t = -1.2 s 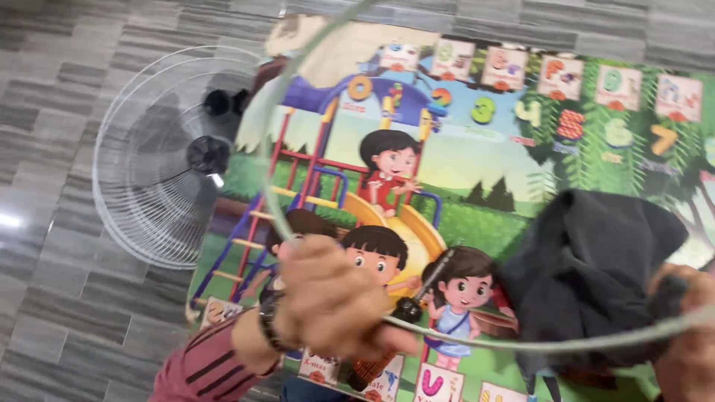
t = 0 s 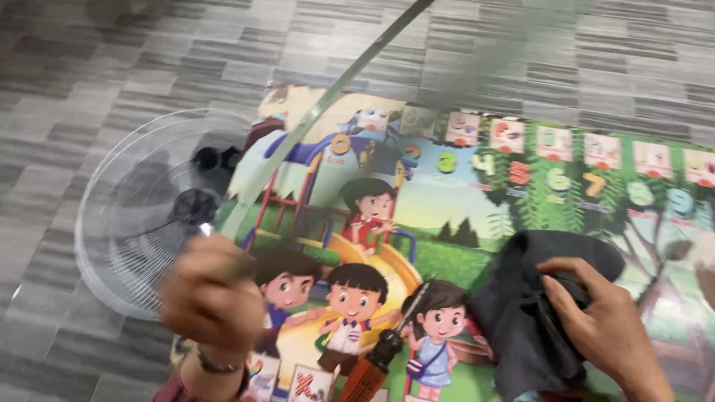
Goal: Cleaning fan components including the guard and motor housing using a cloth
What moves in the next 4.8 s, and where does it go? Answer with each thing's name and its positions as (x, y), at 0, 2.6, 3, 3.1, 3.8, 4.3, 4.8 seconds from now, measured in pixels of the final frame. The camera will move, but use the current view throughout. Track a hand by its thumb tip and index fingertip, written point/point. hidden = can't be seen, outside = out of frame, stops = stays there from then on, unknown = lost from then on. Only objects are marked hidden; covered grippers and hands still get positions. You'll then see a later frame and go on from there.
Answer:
pale green fan guard rim ring: (380, 123) (164, 218) stops
transparent fan blade with dark hub: (194, 208) (44, 143) (78, 65) (190, 56) (500, 158) (477, 191) (414, 224)
dark gray cloth: (542, 310) (520, 268) (520, 268) (538, 276) (579, 337) (551, 331) (544, 323)
left hand: (216, 283)/(239, 281) (118, 205)/(63, 224) (155, 175)/(87, 179) (225, 183)/(165, 172) (457, 278)/(405, 225) (422, 269)/(399, 167) (404, 280)/(399, 159)

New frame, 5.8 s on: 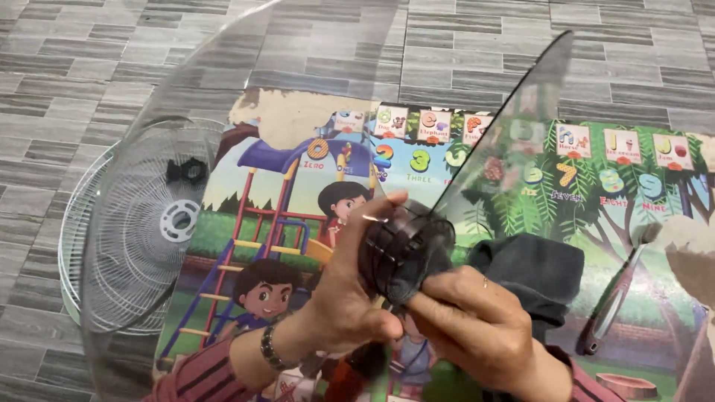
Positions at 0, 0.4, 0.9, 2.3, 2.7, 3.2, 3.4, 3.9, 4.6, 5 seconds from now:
transparent fan blade with dark hub: (407, 250) (403, 248) (408, 256) (411, 264) (388, 256) (398, 257) (411, 256) (393, 251) (390, 250) (402, 254)
dark gray cloth: (508, 285) (501, 276) (506, 280) (509, 289) (513, 294) (506, 294) (515, 293) (504, 292) (477, 304) (492, 291)
left hand: (402, 339)/(408, 192) (392, 340)/(401, 194) (387, 343)/(408, 195) (396, 358)/(422, 214) (394, 356)/(393, 202) (406, 339)/(397, 201) (406, 329)/(410, 201) (382, 328)/(393, 196) (382, 327)/(392, 192) (376, 311)/(401, 201)
right hand: (414, 307)/(407, 295) (422, 280)/(424, 263) (421, 287)/(421, 273) (409, 302)/(409, 291) (422, 281)/(420, 264) (441, 264)/(436, 247) (401, 300)/(405, 279) (393, 297)/(392, 283) (434, 256)/(432, 244) (415, 256)/(410, 243)

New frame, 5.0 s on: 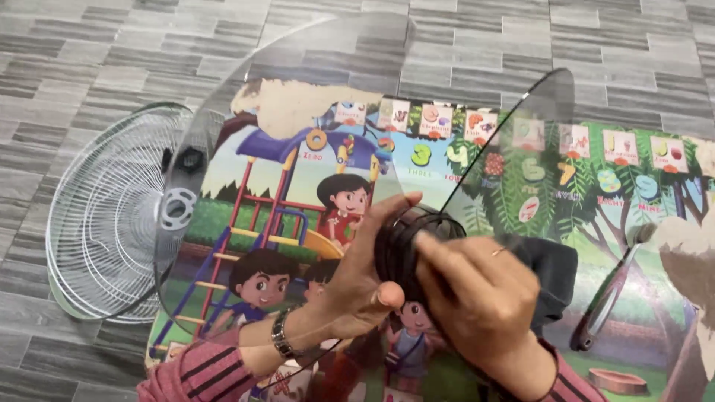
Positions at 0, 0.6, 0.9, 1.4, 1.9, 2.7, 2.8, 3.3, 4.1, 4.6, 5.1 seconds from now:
transparent fan blade with dark hub: (419, 248) (420, 240) (415, 237) (400, 231) (409, 248) (426, 295) (431, 304) (434, 315) (426, 331) (432, 324) (422, 310)
dark gray cloth: (514, 288) (503, 282) (497, 279) (501, 295) (511, 274) (527, 281) (537, 274) (523, 280) (565, 277) (552, 283) (532, 282)
left hand: (395, 304)/(416, 194) (385, 303)/(427, 189) (380, 306)/(419, 184) (386, 288)/(403, 172) (400, 281)/(418, 196) (415, 343)/(439, 251) (419, 348)/(444, 261) (424, 359)/(445, 281) (430, 381)/(433, 292) (430, 370)/(441, 288) (426, 355)/(428, 264)
right hand: (427, 251)/(424, 237) (417, 272)/(411, 256) (412, 289)/(401, 276) (443, 260)/(429, 240) (473, 201)/(474, 185) (505, 220)/(515, 218) (560, 198)/(577, 189) (532, 233)/(535, 234) (651, 175)/(676, 163) (598, 208)/(626, 200) (527, 219)/(542, 213)

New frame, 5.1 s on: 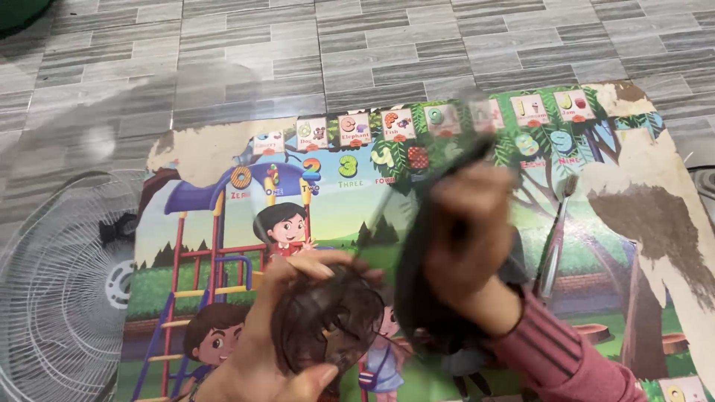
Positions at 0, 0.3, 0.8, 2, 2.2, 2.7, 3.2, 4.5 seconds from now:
transparent fan blade with dark hub: (330, 322) (284, 294) (287, 305) (309, 333) (317, 330) (319, 331) (329, 323) (272, 330)
dark gray cloth: (441, 262) (448, 261) (447, 261) (434, 257) (438, 259) (430, 268) (454, 271) (442, 260)
left hand: (339, 364)/(328, 276) (287, 339)/(280, 238) (307, 348)/(279, 257) (317, 368)/(302, 284) (324, 370)/(314, 286) (327, 373)/(315, 289) (330, 367)/(327, 280) (285, 368)/(248, 282)
right hand: (426, 205)/(430, 198) (360, 276)/(350, 268) (362, 258)/(361, 256) (437, 183)/(442, 174) (440, 183)/(448, 179) (428, 201)/(434, 197) (374, 263)/(372, 266) (448, 155)/(451, 145)

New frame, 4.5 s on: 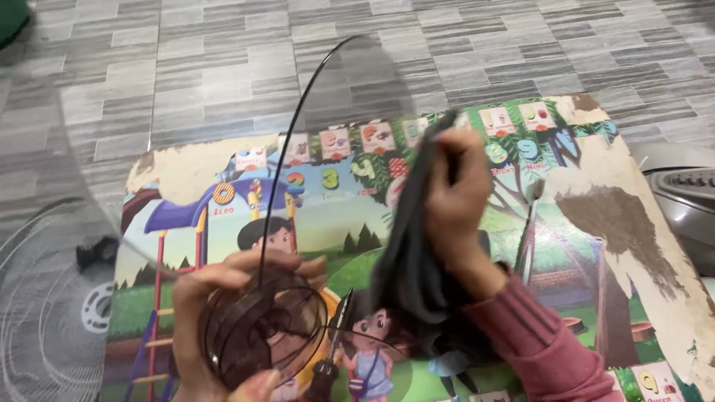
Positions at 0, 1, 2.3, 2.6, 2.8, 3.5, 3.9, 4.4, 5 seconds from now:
transparent fan blade with dark hub: (264, 331) (217, 284) hidden (164, 212) (151, 217) (240, 236) (246, 230) (197, 220) (183, 216)
dark gray cloth: (425, 257) (405, 277) (419, 255) (412, 272) (415, 269) (410, 260) (409, 263) (401, 289) (397, 287)
left hand: (278, 367)/(238, 285) (199, 371)/(201, 231) unknown
right hand: (424, 157)/(427, 147) (315, 323)/(300, 306) (317, 289)/(301, 268) (320, 317)/(296, 299) (329, 287)/(312, 257) (322, 270)/(309, 241) (319, 278)/(302, 249) outside/(254, 400) (300, 357)/(269, 348)

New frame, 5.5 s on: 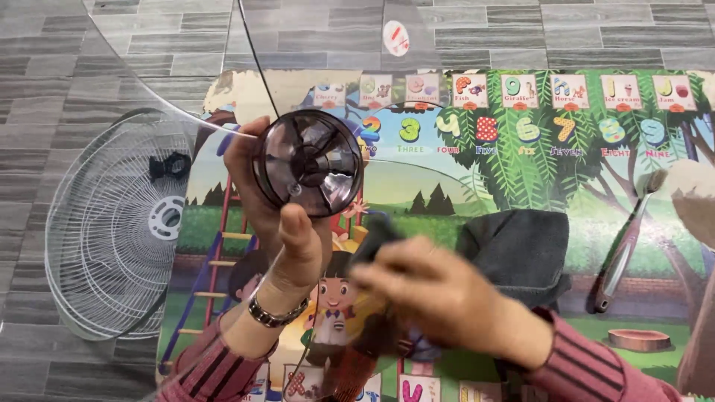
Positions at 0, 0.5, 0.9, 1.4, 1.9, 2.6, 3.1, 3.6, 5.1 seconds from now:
transparent fan blade with dark hub: (308, 164) (298, 161) (319, 176) (320, 171) (301, 161) (209, 154) (332, 263) (329, 264) (344, 287)
dark gray cloth: (492, 266) (493, 284) (500, 259) (483, 289) (463, 315) (481, 354) (499, 324) (476, 291) (469, 298)
left hand: (289, 209)/(264, 123) (279, 203)/(248, 124) (316, 237)/(273, 128) (288, 253)/(285, 91) (373, 208)/(353, 160) (251, 203)/(217, 113) (326, 295)/(366, 251) (325, 301)/(335, 216) (342, 322)/(357, 237)
right hand: (383, 291)/(357, 270) (359, 341)/(328, 319) (434, 210)/(421, 183) (414, 245)/(398, 248) (382, 284)/(360, 281) (461, 278)/(436, 260) (498, 215)/(498, 147) (398, 282)/(373, 250) (397, 220)/(380, 199)

